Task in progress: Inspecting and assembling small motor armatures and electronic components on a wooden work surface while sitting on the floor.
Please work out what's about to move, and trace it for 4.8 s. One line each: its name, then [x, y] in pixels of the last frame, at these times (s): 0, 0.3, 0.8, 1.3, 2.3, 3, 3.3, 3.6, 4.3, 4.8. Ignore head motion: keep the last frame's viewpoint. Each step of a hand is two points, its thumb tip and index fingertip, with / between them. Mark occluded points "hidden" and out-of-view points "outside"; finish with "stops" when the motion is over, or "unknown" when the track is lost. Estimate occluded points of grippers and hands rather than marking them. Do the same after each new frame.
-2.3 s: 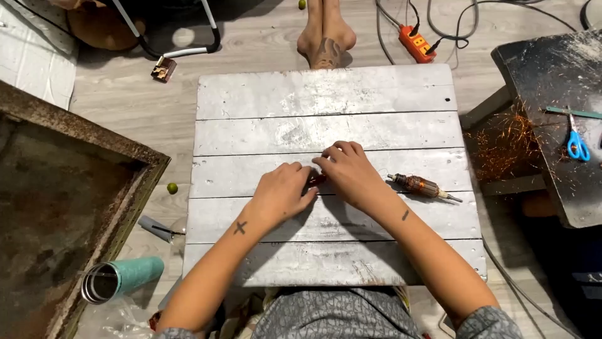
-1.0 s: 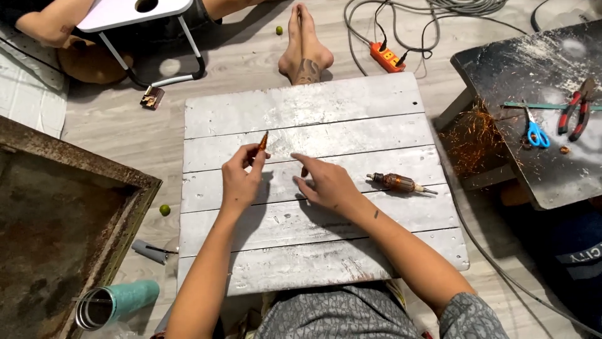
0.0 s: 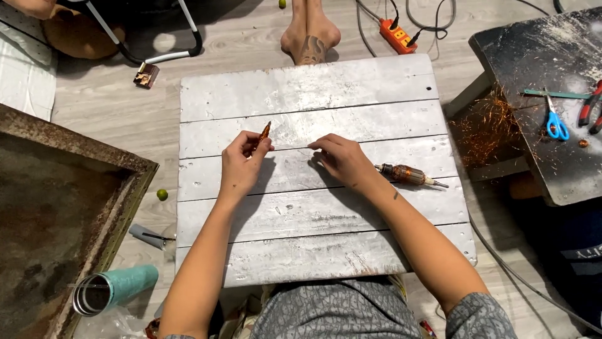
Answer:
thin rod wound with copper wire at both ends: [258, 142] [261, 147] [263, 147] [266, 148] [259, 169] stops
left hand: [269, 139]/[266, 142] [273, 141]/[267, 144] [273, 144]/[264, 144] [277, 146]/[269, 147] [314, 173]/[308, 166] [310, 174]/[306, 168] [307, 175]/[306, 171] [311, 177]/[306, 171] [299, 169]/[304, 161] [307, 170]/[307, 170]
right hand: [320, 154]/[310, 147] [316, 159]/[311, 151] [317, 166]/[310, 162] [317, 158]/[313, 155] [317, 164]/[313, 158] [318, 168]/[313, 164] [315, 167]/[312, 165] [317, 166]/[311, 158] [321, 164]/[317, 158] [323, 162]/[319, 157]

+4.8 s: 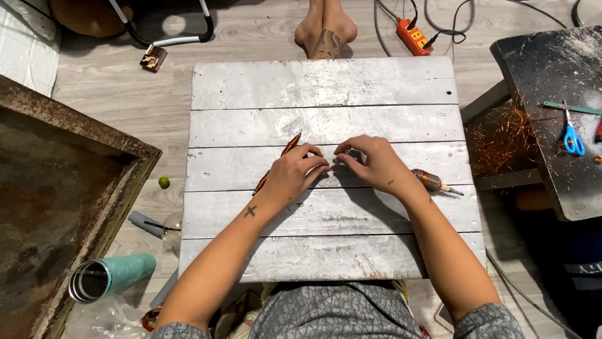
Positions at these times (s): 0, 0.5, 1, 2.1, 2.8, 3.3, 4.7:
left hand: [324, 167]/[324, 166] [325, 166]/[324, 165] [327, 166]/[325, 166] [331, 162]/[331, 157] [327, 164]/[331, 162] [326, 164]/[329, 163] [326, 158]/[328, 154]
right hand: [342, 159]/[338, 154] [345, 160]/[351, 166] [345, 170]/[343, 167] [349, 159]/[343, 152] [348, 145]/[345, 146] [338, 153]/[334, 161] [356, 146]/[347, 129]

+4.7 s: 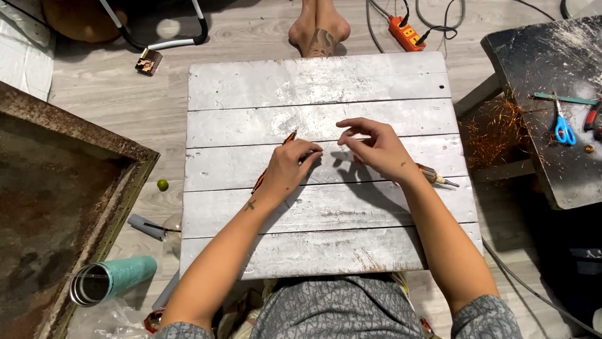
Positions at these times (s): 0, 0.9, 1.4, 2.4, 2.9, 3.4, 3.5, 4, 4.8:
right hand: [349, 140]/[339, 124] [350, 141]/[338, 131] [364, 143]/[346, 139] [346, 158]/[347, 162] [340, 145]/[356, 166] [348, 137]/[341, 121] [351, 141]/[338, 140] [356, 156]/[340, 141] [348, 146]/[350, 150]

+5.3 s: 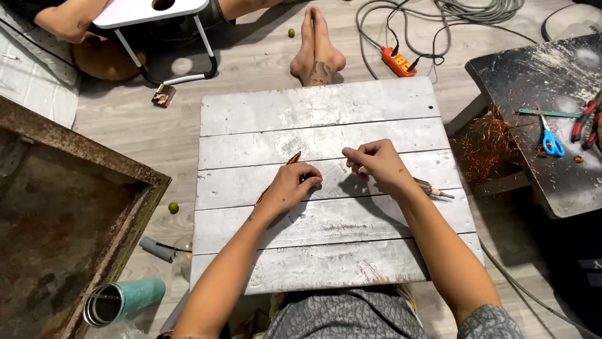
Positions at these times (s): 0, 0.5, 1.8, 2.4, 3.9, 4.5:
thin rod wound with copper wire at both ends: [280, 173] [280, 173] [280, 173] [280, 173] [265, 149] [269, 152]
left hand: [318, 181]/[320, 180] [318, 181]/[320, 180] [318, 172]/[322, 179] [318, 172]/[320, 178] [268, 149]/[273, 147] [278, 148]/[284, 152]
right hand: [345, 153]/[353, 167] [343, 160]/[336, 148] [345, 165]/[345, 164] [367, 162]/[365, 161] [353, 178]/[355, 183] [374, 174]/[368, 171]

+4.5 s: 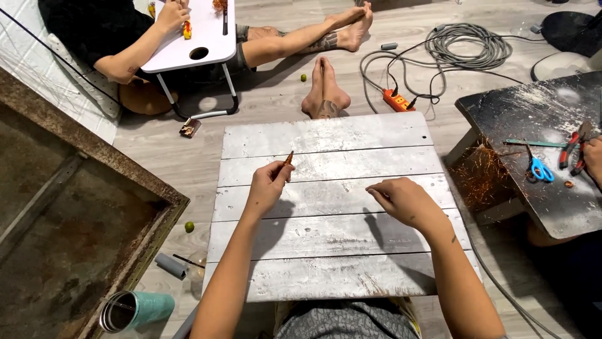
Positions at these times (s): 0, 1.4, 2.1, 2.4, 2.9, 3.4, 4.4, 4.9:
thin rod wound with copper wire at both ends: [283, 167] [317, 207] [308, 186] [307, 177] [307, 175] [314, 196] [309, 184] [320, 208]
left hand: [290, 167]/[295, 171] [323, 206]/[319, 199] [316, 190]/[308, 184] [310, 185]/[305, 176] [306, 180]/[308, 173] [314, 198]/[314, 195] [308, 187]/[308, 183] [319, 209]/[318, 207]
right hand: [375, 191]/[369, 189] [333, 195]/[321, 193] [328, 189]/[321, 188] [326, 187]/[319, 186] [322, 186]/[322, 192] [333, 192]/[323, 192] [327, 194]/[317, 193] [333, 194]/[322, 197]

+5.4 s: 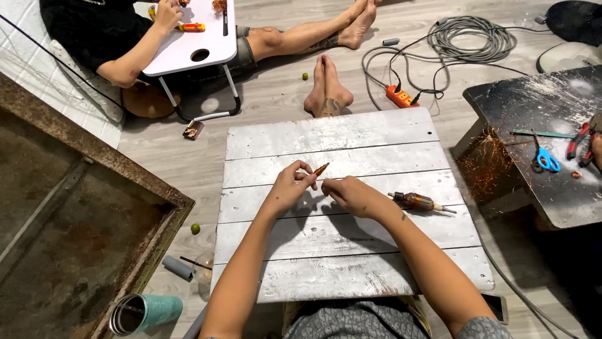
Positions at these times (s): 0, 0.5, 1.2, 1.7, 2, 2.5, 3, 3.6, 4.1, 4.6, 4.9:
thin rod wound with copper wire at both ends: [315, 174] [323, 205] [322, 200] [315, 174] [322, 204] [295, 181] [303, 209] [312, 188] [313, 177] [298, 184] [324, 218]
left hand: [315, 177]/[312, 175] [323, 207]/[320, 206] [322, 200]/[321, 199] [316, 177]/[313, 174] [323, 207]/[320, 204] [292, 185]/[291, 185] [300, 211]/[299, 209] [314, 191]/[314, 191] [316, 178]/[313, 178] [302, 166]/[302, 166] [330, 217]/[323, 218]
right hand: [332, 191]/[323, 191] [339, 191]/[327, 193] [336, 190]/[325, 194] [334, 190]/[322, 189] [336, 188]/[327, 186] [323, 199]/[322, 200] [332, 205]/[331, 205] [331, 196]/[330, 195] [334, 189]/[326, 192] [334, 186]/[327, 194] [338, 188]/[332, 193]

